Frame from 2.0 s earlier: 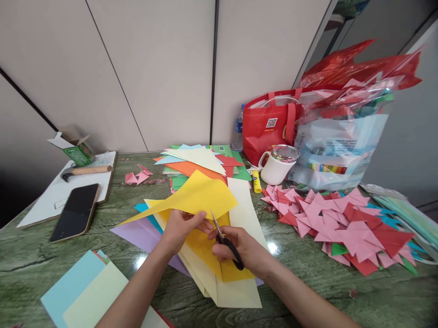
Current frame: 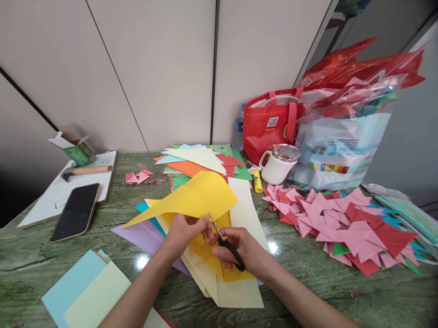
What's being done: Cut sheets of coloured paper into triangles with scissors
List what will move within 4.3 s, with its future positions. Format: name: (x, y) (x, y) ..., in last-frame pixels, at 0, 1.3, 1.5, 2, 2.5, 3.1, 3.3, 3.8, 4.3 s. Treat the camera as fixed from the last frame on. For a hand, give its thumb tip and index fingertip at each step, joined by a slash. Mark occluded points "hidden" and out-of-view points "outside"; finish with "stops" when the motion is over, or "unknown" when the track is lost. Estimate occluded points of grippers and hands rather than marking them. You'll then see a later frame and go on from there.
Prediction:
left hand: (214, 218)/(212, 231) (210, 219)/(208, 233) (210, 219)/(207, 231) (209, 218)/(207, 232) (210, 218)/(208, 234) (214, 223)/(212, 239) (215, 223)/(211, 240) (215, 223)/(211, 241) (209, 214)/(209, 227)

